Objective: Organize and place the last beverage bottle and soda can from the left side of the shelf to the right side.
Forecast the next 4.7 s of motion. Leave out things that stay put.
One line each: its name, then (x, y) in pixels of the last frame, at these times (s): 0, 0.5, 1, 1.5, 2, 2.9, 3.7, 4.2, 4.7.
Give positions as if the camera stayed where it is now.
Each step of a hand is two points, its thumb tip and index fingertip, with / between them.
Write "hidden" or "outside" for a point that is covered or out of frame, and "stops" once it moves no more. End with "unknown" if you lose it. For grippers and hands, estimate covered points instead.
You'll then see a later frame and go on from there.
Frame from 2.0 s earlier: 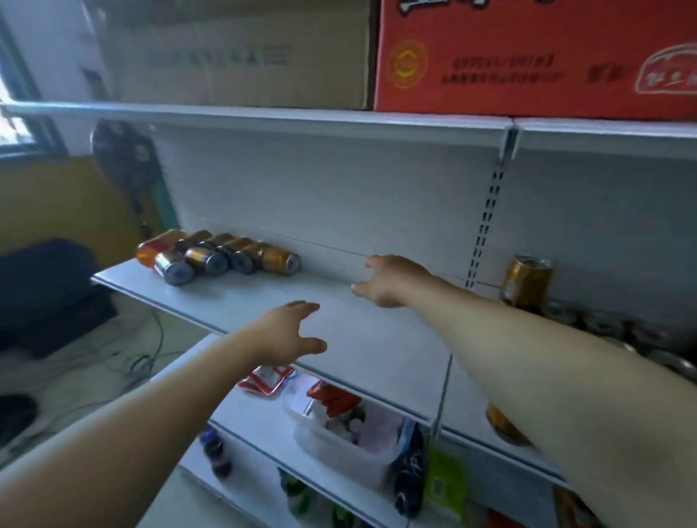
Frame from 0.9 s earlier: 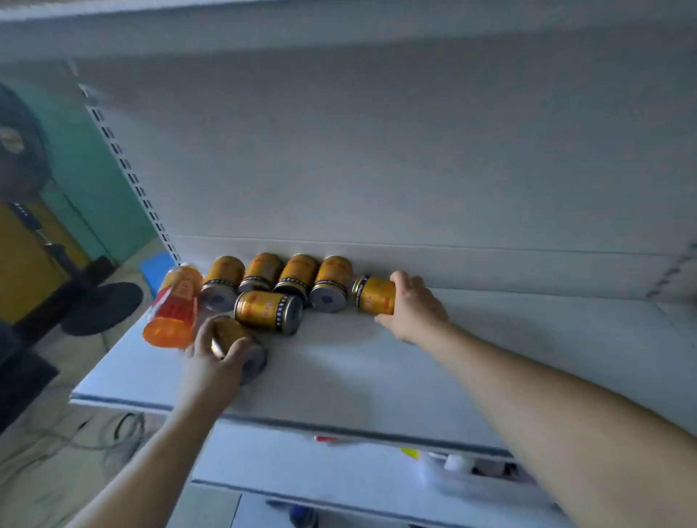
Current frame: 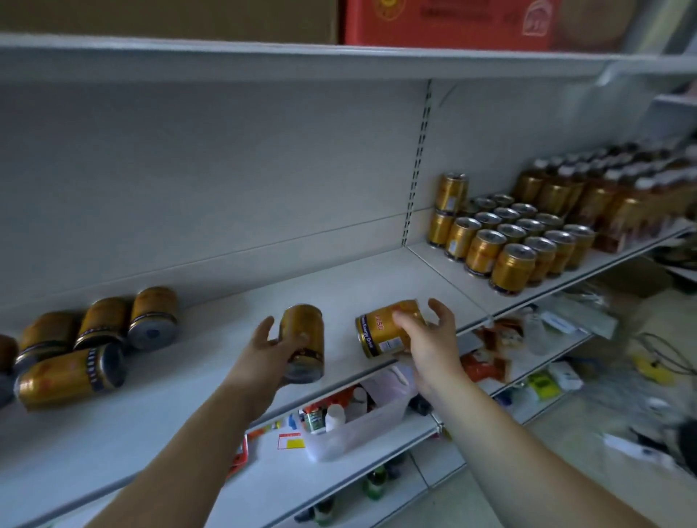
gold drink can: (302, 343) (528, 258) (527, 189) (499, 173) (484, 184) (474, 186) stops
gold drink can: (389, 329) (579, 279) (560, 202) (515, 185) (497, 183) stops
gold drink can: (71, 376) (71, 376) (71, 376) (71, 376) (71, 376) (71, 376) (71, 376) (76, 383) (127, 389)
left hand: (303, 336)/(279, 317) (502, 237)/(506, 247) (524, 195)/(508, 175) (499, 176)/(481, 164) (480, 188)/(461, 168) (439, 223)/(412, 200) (141, 408)/(86, 383) outside outside
right hand: (392, 314)/(423, 297) (589, 254)/(572, 256) (551, 191)/(561, 181) (502, 184)/(511, 168) (489, 189)/(488, 172) (445, 189)/(432, 162) (131, 332)/(131, 300) (81, 409)/(95, 356) (118, 418)/(123, 363)

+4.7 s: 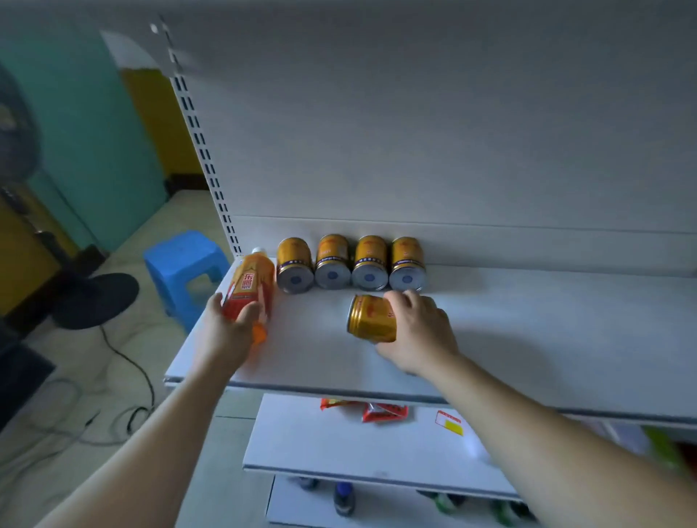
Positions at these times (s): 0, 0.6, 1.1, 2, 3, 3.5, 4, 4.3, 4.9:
gold drink can: (376, 319) (482, 318) outside outside outside outside outside stops
iced tea bottle with white cap: (249, 294) (335, 300) outside outside outside outside outside outside outside
left hand: (252, 301)/(227, 292) (331, 319)/(344, 295) outside outside outside outside outside outside outside
right hand: (377, 342)/(387, 298) (473, 325)/(485, 312) outside outside outside outside outside outside outside

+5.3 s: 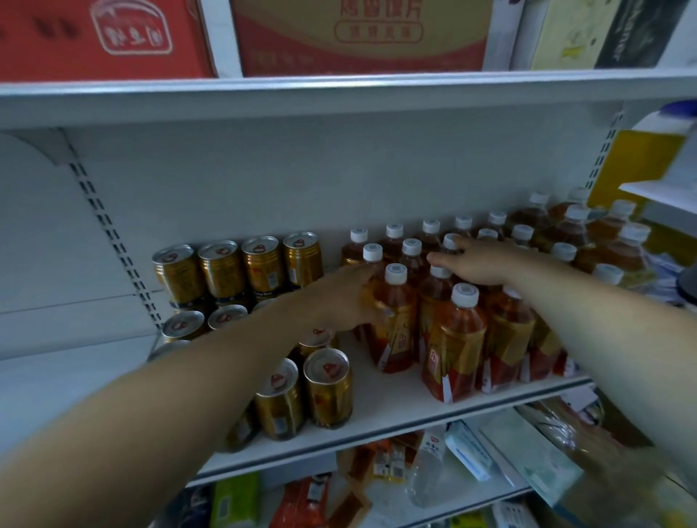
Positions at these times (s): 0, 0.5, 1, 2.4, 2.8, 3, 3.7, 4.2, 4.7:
gold drink can: hidden hidden outside outside outside outside outside (61, 358) (150, 297)
gold drink can: hidden outside outside outside outside outside outside (170, 396) (193, 292)
left hand: (393, 315)/(390, 269) (139, 375)/(146, 322) outside outside outside outside outside (128, 373)/(140, 313) (182, 308)/(163, 269)
right hand: (422, 253)/(445, 245) (178, 281)/(234, 257) outside outside outside outside outside (177, 373)/(229, 343) (196, 301)/(214, 270)

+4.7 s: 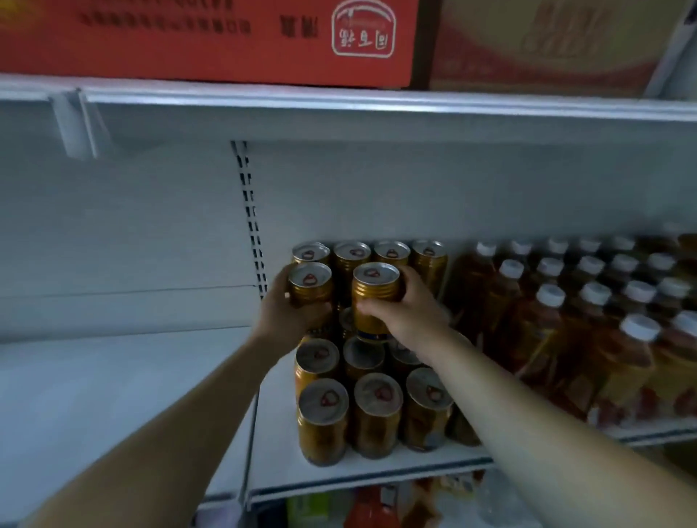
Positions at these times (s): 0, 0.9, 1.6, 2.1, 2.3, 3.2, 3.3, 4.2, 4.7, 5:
gold drink can: (376, 298) (358, 295) stops
left hand: (328, 308)/(306, 267) (313, 323)/(306, 284) outside outside outside outside outside outside outside outside/(196, 452)
right hand: (356, 304)/(374, 275) (337, 279)/(357, 236) outside/(71, 255) outside outside outside outside outside unknown

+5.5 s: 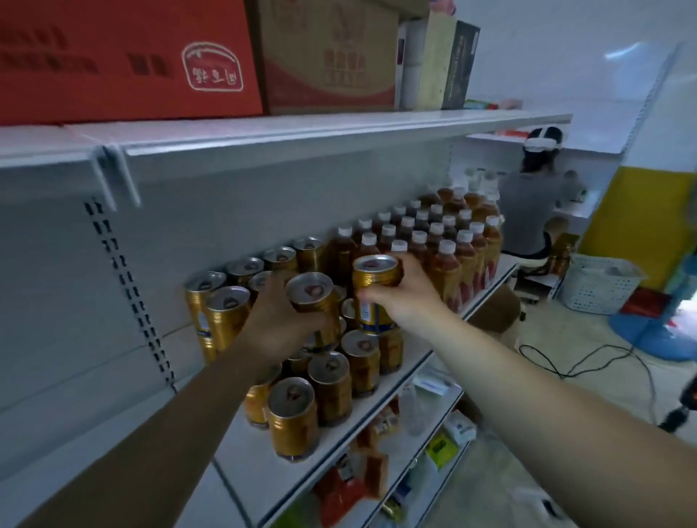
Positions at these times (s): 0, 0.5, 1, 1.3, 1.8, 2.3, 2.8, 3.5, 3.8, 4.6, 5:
gold drink can: (315, 310) (313, 277) (305, 284) stops
gold drink can: (377, 292) (347, 259) (345, 263) (338, 264) (343, 266) (348, 269) stops
left hand: (333, 321)/(307, 280) (329, 281)/(302, 246) (314, 287)/(283, 251) (308, 289)/(282, 247) (268, 294)/(217, 268) (244, 284)/(219, 274) (281, 304)/(232, 260) (339, 373)/(277, 342) (340, 389)/(279, 341) (335, 389)/(274, 348) (330, 366)/(270, 338)
right hand: (355, 290)/(377, 260) (333, 274)/(329, 260) (333, 283)/(319, 259) (319, 290)/(300, 242) (313, 299)/(291, 248) (300, 293)/(273, 251) (306, 302)/(274, 251) (347, 329)/(322, 298) (358, 380)/(323, 325) (357, 374)/(323, 324) (355, 363)/(323, 321)

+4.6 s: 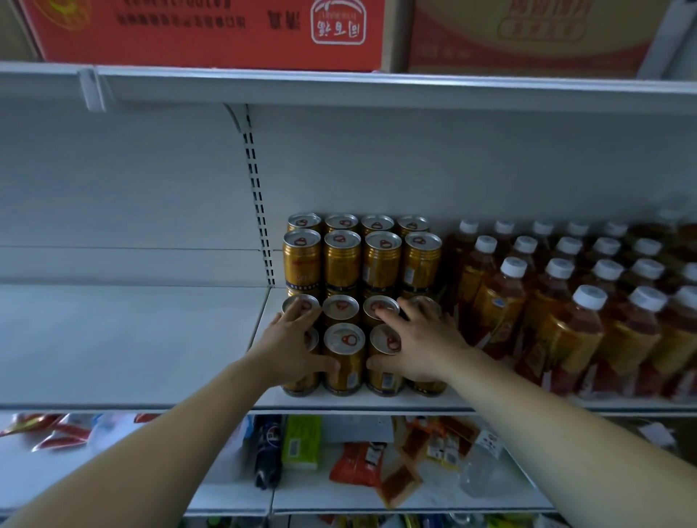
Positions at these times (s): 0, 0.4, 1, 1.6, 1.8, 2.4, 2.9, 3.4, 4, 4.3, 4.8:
left hand: (341, 363)/(320, 298) (340, 337)/(318, 287) (340, 278)/(329, 215) (340, 269)/(334, 215) (339, 270)/(326, 211) (350, 360)/(332, 295) (344, 366)/(327, 298) (342, 361)/(327, 299) (342, 362)/(332, 299) (343, 362)/(332, 301) (348, 357)/(337, 298)
right hand: (364, 363)/(377, 304) (362, 350)/(378, 301) (369, 268)/(379, 219) (366, 266)/(379, 221) (364, 267)/(382, 218) (368, 341)/(377, 299) (373, 364)/(383, 303) (373, 362)/(382, 302) (371, 361)/(381, 300) (371, 363)/(381, 301) (367, 353)/(379, 298)

